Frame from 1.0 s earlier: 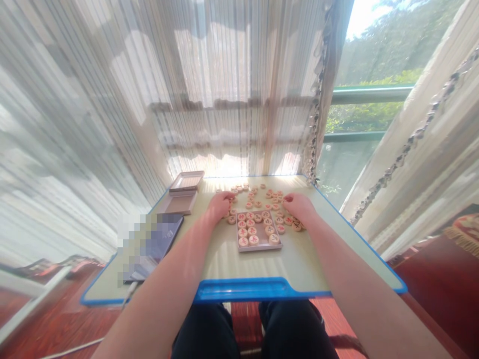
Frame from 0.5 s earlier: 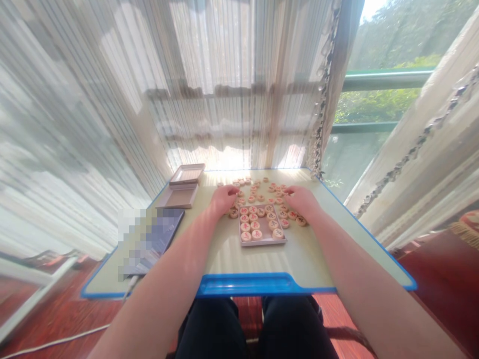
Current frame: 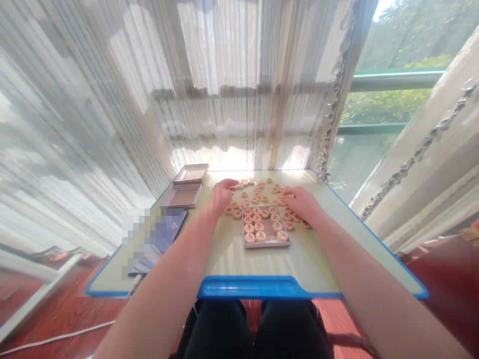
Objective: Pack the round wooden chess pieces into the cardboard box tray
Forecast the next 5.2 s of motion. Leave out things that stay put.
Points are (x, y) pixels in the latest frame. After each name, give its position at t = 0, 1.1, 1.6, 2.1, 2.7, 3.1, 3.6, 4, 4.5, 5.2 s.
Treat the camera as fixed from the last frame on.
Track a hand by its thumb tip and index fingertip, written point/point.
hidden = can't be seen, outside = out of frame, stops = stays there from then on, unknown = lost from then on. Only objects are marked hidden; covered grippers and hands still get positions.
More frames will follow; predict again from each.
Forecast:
left hand: (232, 194)/(240, 183) (236, 195)/(244, 193) (241, 198)/(249, 198) (245, 186)/(247, 192) (244, 185)/(248, 190) (244, 185)/(247, 182) (242, 184)/(246, 190) (243, 182)/(244, 179) (247, 184)/(248, 186) (247, 179)/(249, 183)
right hand: (290, 198)/(283, 195) (290, 200)/(287, 197) (291, 200)/(286, 198) (298, 192)/(290, 188) (309, 194)/(301, 191) (303, 205)/(301, 203) (294, 203)/(292, 199) (280, 192)/(278, 184) (278, 192)/(274, 193) (277, 190)/(273, 189)

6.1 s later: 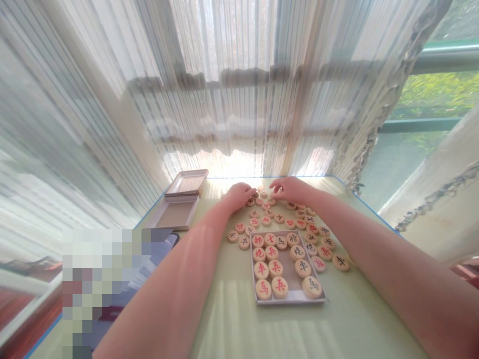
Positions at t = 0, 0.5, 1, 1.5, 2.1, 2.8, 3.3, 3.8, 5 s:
left hand: (256, 189)/(253, 198) (246, 194)/(251, 189) (250, 194)/(248, 196) (243, 187)/(245, 192) (236, 182)/(240, 182) (238, 201)/(249, 182) (248, 194)/(245, 190) (242, 195)/(245, 186) (240, 201)/(228, 178)
right hand: (274, 196)/(271, 191) (267, 193)/(260, 190) (276, 191)/(273, 192) (272, 197)/(273, 196) (275, 200)/(269, 195) (276, 198)/(271, 194) (270, 199)/(267, 196) (275, 199)/(270, 194) (303, 213)/(296, 201)

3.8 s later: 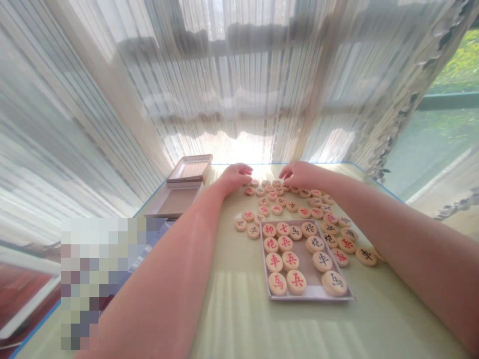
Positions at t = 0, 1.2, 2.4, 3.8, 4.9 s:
round wooden chess piece with black horse character: (296, 231) (296, 231) (296, 231) (286, 221) (277, 209)
round wooden chess piece with black advisor character: hidden (324, 191) (313, 194) (298, 224) (297, 225)
left hand: (250, 182)/(253, 172) (249, 187)/(235, 160) (311, 204)/(309, 192) (289, 225)/(289, 227) (279, 214)/(283, 217)
right hand: (287, 185)/(280, 181) (324, 199)/(314, 185) (327, 196)/(320, 189) (296, 235)/(293, 225) (296, 235)/(295, 225)

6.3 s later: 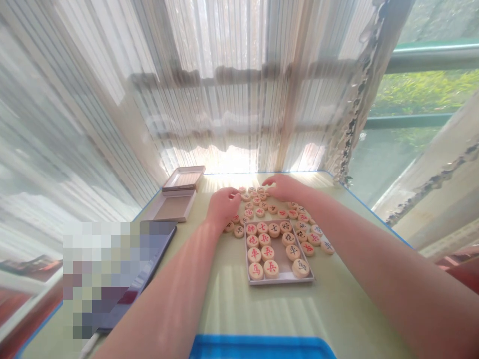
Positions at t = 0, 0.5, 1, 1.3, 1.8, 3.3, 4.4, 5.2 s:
left hand: (238, 194)/(241, 195) (236, 193)/(240, 197) (236, 193)/(240, 198) (236, 192)/(239, 198) (236, 192)/(240, 198) (254, 188)/(255, 197) (257, 191)/(258, 200) (258, 193)/(258, 202)
right hand: (270, 192)/(264, 188) (263, 190)/(263, 191) (271, 191)/(271, 190) (273, 188)/(270, 185) (271, 187)/(266, 181) (286, 254)/(281, 253) (280, 248)/(279, 252) (281, 244)/(279, 246)

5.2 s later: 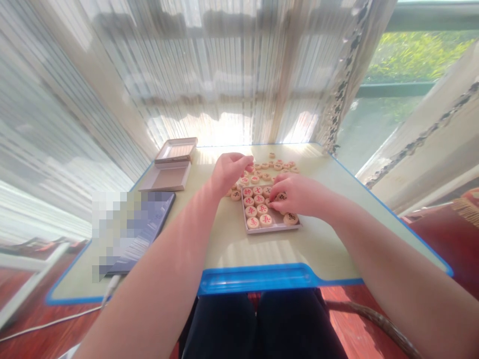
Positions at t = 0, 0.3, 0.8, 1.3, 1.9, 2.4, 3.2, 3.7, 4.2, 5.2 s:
left hand: (254, 158)/(253, 167) (255, 158)/(254, 169) (255, 158)/(254, 168) (253, 163)/(251, 174) (254, 174)/(256, 177) (249, 168)/(245, 178) (243, 174)/(248, 171) (238, 179)/(247, 174) (239, 179)/(247, 167) (229, 164)/(235, 157)
right hand: (274, 202)/(273, 205) (273, 202)/(272, 204) (279, 189)/(273, 190) (301, 177)/(293, 173) (299, 184)/(294, 185) (306, 176)/(308, 178) (305, 178)/(298, 172) (295, 172)/(288, 172) (287, 177)/(270, 175) (293, 175)/(280, 175)

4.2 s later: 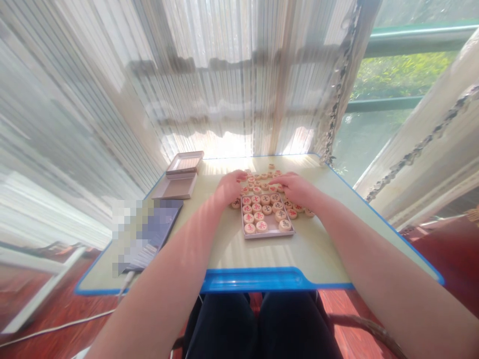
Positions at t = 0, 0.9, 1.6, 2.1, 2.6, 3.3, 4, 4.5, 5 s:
round wooden chess piece with black character: hidden hidden hidden hidden hidden (306, 194) (298, 194) (271, 203) (268, 208)
left hand: (239, 189)/(247, 178) (230, 176)/(236, 169) (236, 184)/(242, 180) (229, 183)/(235, 173) (236, 185)/(242, 182) (240, 181)/(245, 181) (241, 181)/(248, 182) (260, 185)/(258, 191) (256, 186)/(255, 190)
right hand: (283, 188)/(268, 185) (289, 185)/(278, 186) (295, 186)/(288, 184) (301, 188)/(294, 177) (301, 186)/(292, 180) (309, 190)/(308, 193) (298, 197)/(300, 194) (270, 207)/(272, 202) (267, 211)/(267, 205)

